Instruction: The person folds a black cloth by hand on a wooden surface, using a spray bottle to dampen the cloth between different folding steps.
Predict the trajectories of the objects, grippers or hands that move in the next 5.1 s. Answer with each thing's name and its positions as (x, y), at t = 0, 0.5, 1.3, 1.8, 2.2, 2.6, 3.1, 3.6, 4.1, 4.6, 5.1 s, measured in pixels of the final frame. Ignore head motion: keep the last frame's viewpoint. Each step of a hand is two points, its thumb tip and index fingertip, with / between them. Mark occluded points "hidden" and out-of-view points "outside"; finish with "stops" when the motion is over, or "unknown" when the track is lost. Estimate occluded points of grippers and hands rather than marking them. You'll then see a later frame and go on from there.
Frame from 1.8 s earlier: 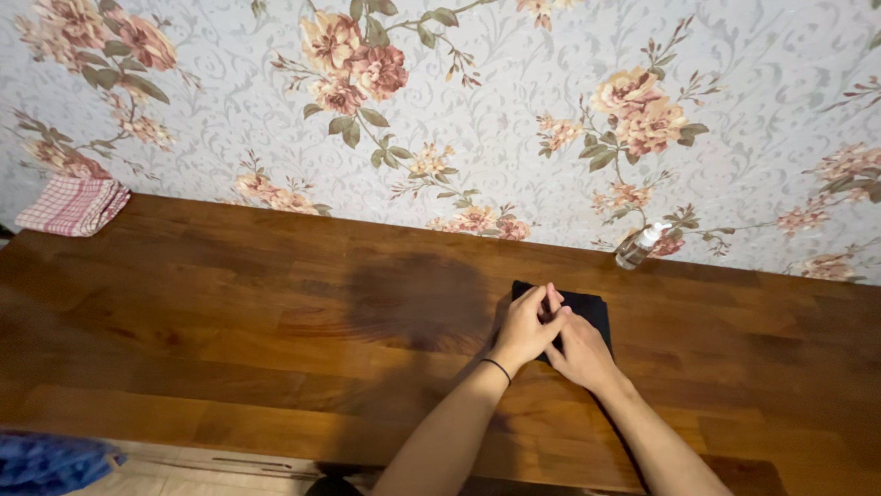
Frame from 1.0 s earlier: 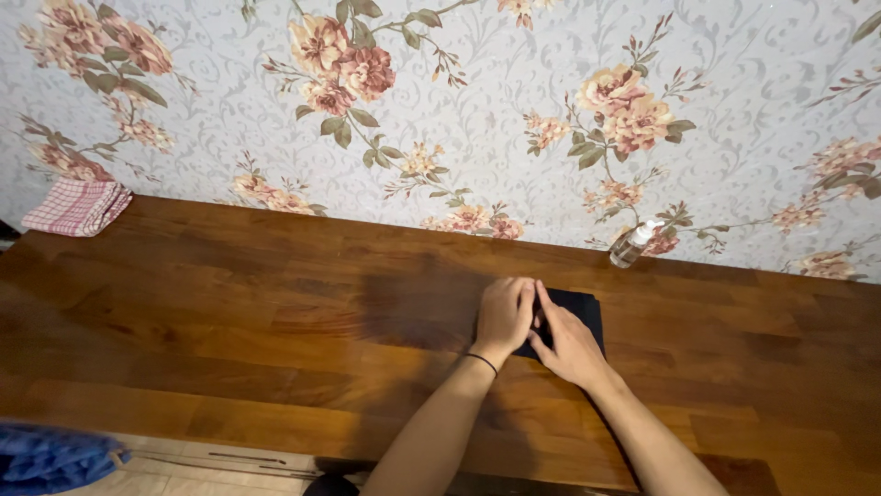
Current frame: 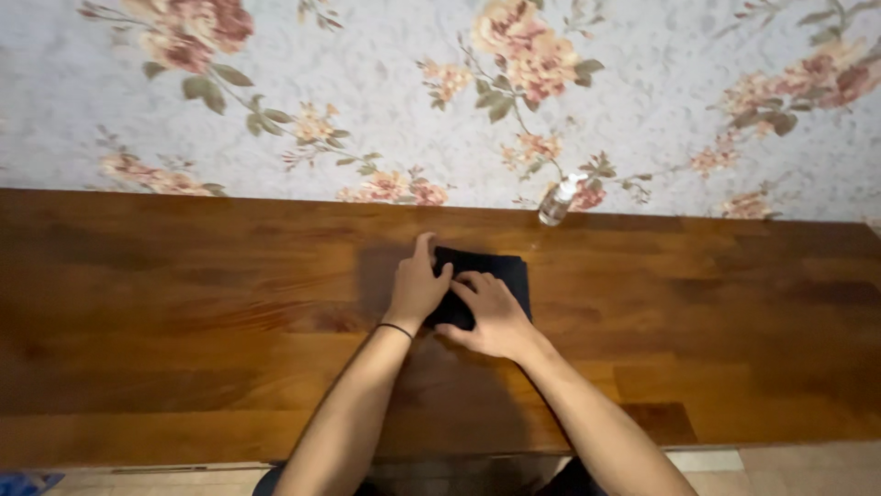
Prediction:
folded black cloth: (475, 289) (470, 264) (588, 228) (532, 255) (472, 257) (460, 341) (449, 422) (478, 288) (384, 251) (403, 244) (448, 258)
left hand: (449, 263)/(433, 232) (437, 244)/(433, 233) (413, 230)/(419, 233) (405, 228)/(414, 231) (402, 227)/(413, 234) (403, 229)/(413, 242) (449, 269)/(489, 298) (444, 250)/(463, 255) (411, 233)/(404, 218) (453, 227)/(418, 215) (491, 265)/(473, 233)
right hand: (442, 332)/(453, 282) (479, 282)/(482, 269) (562, 241)/(577, 218) (490, 249)/(524, 230) (445, 276)/(447, 236) (438, 391)/(419, 334) (465, 440)/(451, 395) (550, 246)/(512, 251) (577, 237)/(560, 245) (583, 232)/(562, 242) (587, 230)/(561, 241)

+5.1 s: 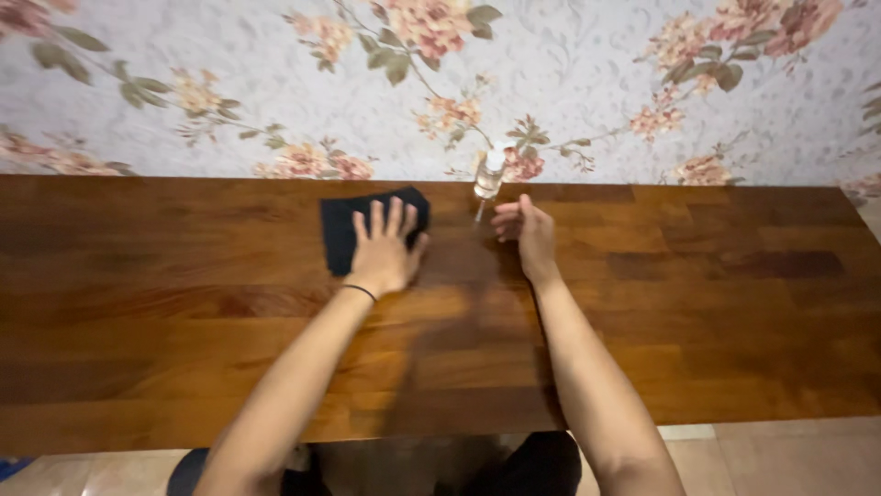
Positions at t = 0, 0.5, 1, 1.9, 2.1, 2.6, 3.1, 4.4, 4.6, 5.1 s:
folded black cloth: (373, 230) (446, 363) (443, 400) (330, 381) (427, 402) (366, 246) (395, 277) stops
left hand: (423, 236)/(407, 203) (490, 425)/(494, 370) (472, 487)/(488, 427) (398, 393)/(376, 347) (480, 442)/(462, 383) (303, 199)/(336, 193) (437, 303)/(445, 270) (391, 263)/(403, 263) (392, 266)/(404, 269) (379, 249)/(395, 246)
right hand: (524, 197)/(499, 210) (533, 195)/(507, 209) (532, 189)/(511, 200) (527, 197)/(500, 212) (524, 199)/(497, 214) (529, 195)/(509, 209) (519, 197)/(503, 214) (430, 246)/(428, 256) stops

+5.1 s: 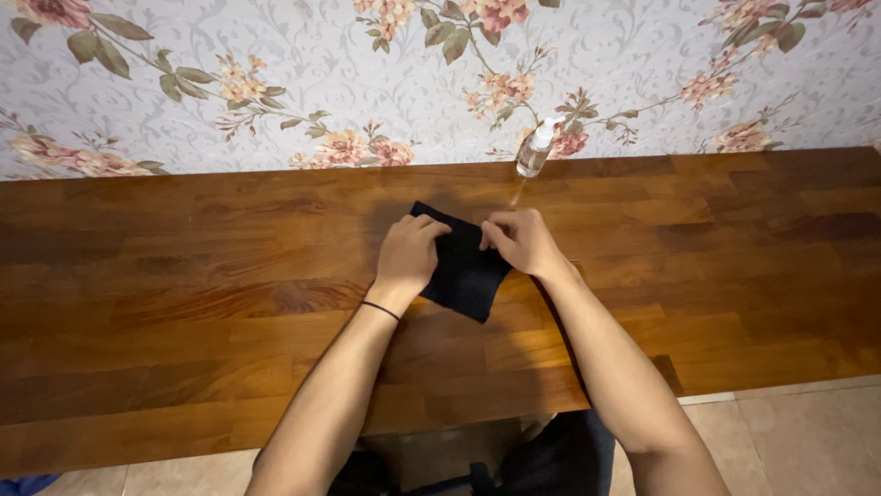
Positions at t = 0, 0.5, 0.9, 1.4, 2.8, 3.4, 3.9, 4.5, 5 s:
left hand: (431, 236)/(447, 232) (436, 239)/(450, 238) (439, 243)/(456, 235) (463, 235)/(462, 226) (452, 221)/(454, 210) (451, 221)/(449, 199) (468, 242)/(465, 211) (447, 218)/(451, 202) (429, 209)/(453, 227)
right hand: (486, 225)/(486, 239) (461, 239)/(461, 253) (489, 214)/(488, 242) (474, 253)/(468, 236) (460, 243)/(456, 225) (459, 249)/(453, 226) (464, 258)/(455, 234) (467, 251)/(458, 196) (456, 263)/(443, 207)

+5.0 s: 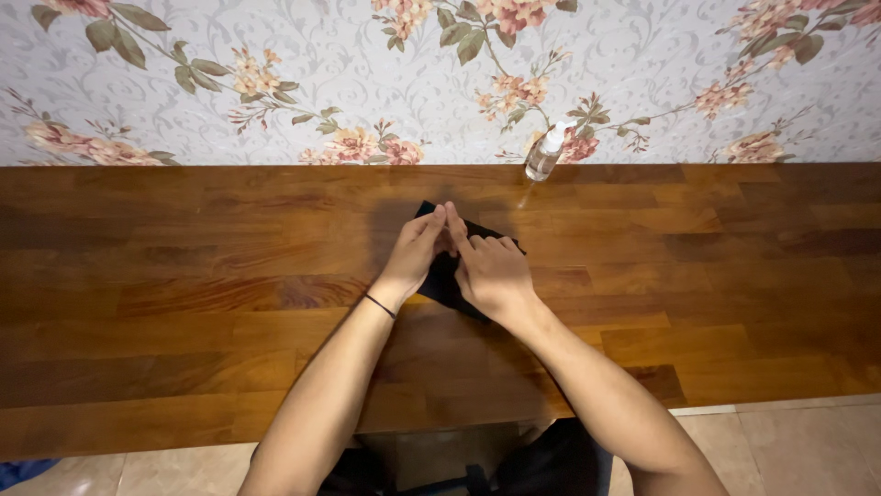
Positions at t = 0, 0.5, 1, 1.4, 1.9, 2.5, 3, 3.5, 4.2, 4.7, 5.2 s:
left hand: (438, 209)/(461, 227) (441, 208)/(458, 234) (430, 220)/(412, 196) (444, 213)/(446, 196) (472, 243)/(472, 228) (473, 239)/(472, 230) (433, 229)/(419, 202) (451, 226)/(445, 205) (480, 257)/(480, 244) (473, 244)/(477, 233) (475, 250)/(488, 202)
right hand: (463, 264)/(453, 208) (459, 266)/(451, 214) (454, 256)/(470, 195) (458, 266)/(453, 220) (479, 265)/(468, 252) (482, 262)/(469, 248) (469, 247)/(470, 202) (434, 296)/(454, 225) (476, 245)/(470, 234) (476, 240)/(472, 235) (478, 236)/(472, 234)

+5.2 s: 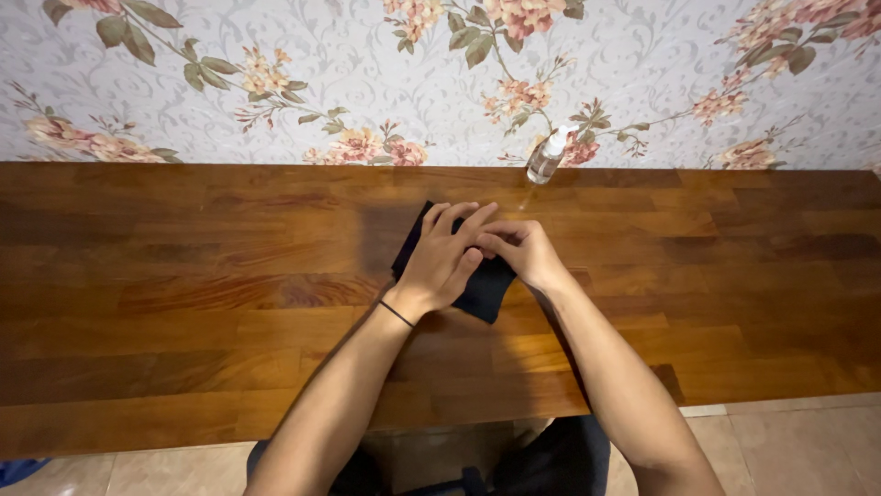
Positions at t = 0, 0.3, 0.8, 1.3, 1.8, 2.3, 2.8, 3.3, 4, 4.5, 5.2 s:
left hand: (481, 251)/(493, 204) (486, 246)/(482, 198) (501, 270)/(500, 207) (500, 269)/(489, 208) (451, 214)/(447, 194) (471, 239)/(462, 221) (468, 236)/(469, 211) (474, 245)/(477, 231) (467, 232)/(477, 237) (465, 229)/(471, 226) (464, 229)/(470, 226)
right hand: (480, 238)/(474, 237) (481, 240)/(478, 236) (477, 241)/(472, 241) (478, 242)/(471, 224) (456, 261)/(458, 212) (462, 260)/(455, 224) (463, 264)/(455, 222) (463, 262)/(455, 222) (461, 267)/(455, 227) (471, 262)/(462, 226) (474, 256)/(463, 222)

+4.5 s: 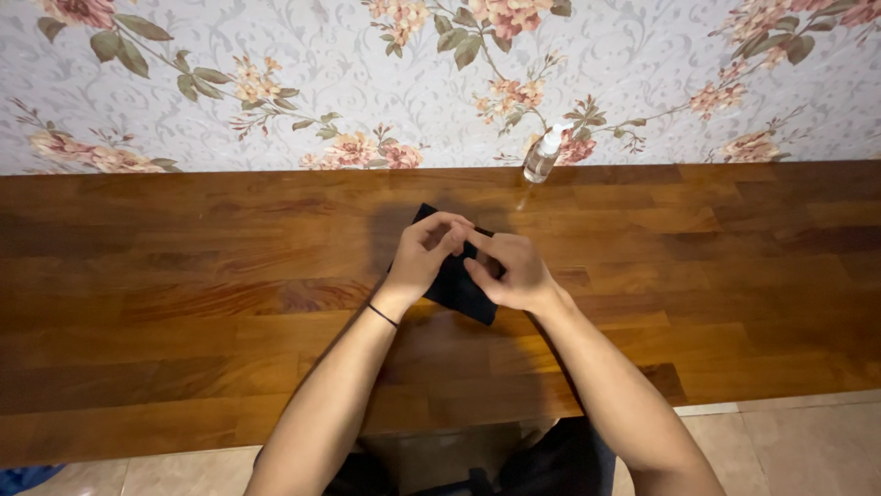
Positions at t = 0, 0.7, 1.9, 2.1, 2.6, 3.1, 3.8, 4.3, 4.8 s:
left hand: (462, 231)/(469, 229) (461, 232)/(467, 228) (469, 243)/(477, 241) (467, 241)/(475, 238) (470, 239)/(476, 232) (466, 238)/(472, 234) (465, 235)/(471, 234) (474, 243)/(473, 239) (478, 247)/(476, 242)
right hand: (469, 264)/(459, 229) (472, 258)/(460, 224) (501, 243)/(472, 249) (500, 242)/(471, 244) (522, 256)/(497, 194) (505, 259)/(477, 215) (514, 259)/(466, 231) (507, 256)/(500, 190) (507, 255)/(486, 217)

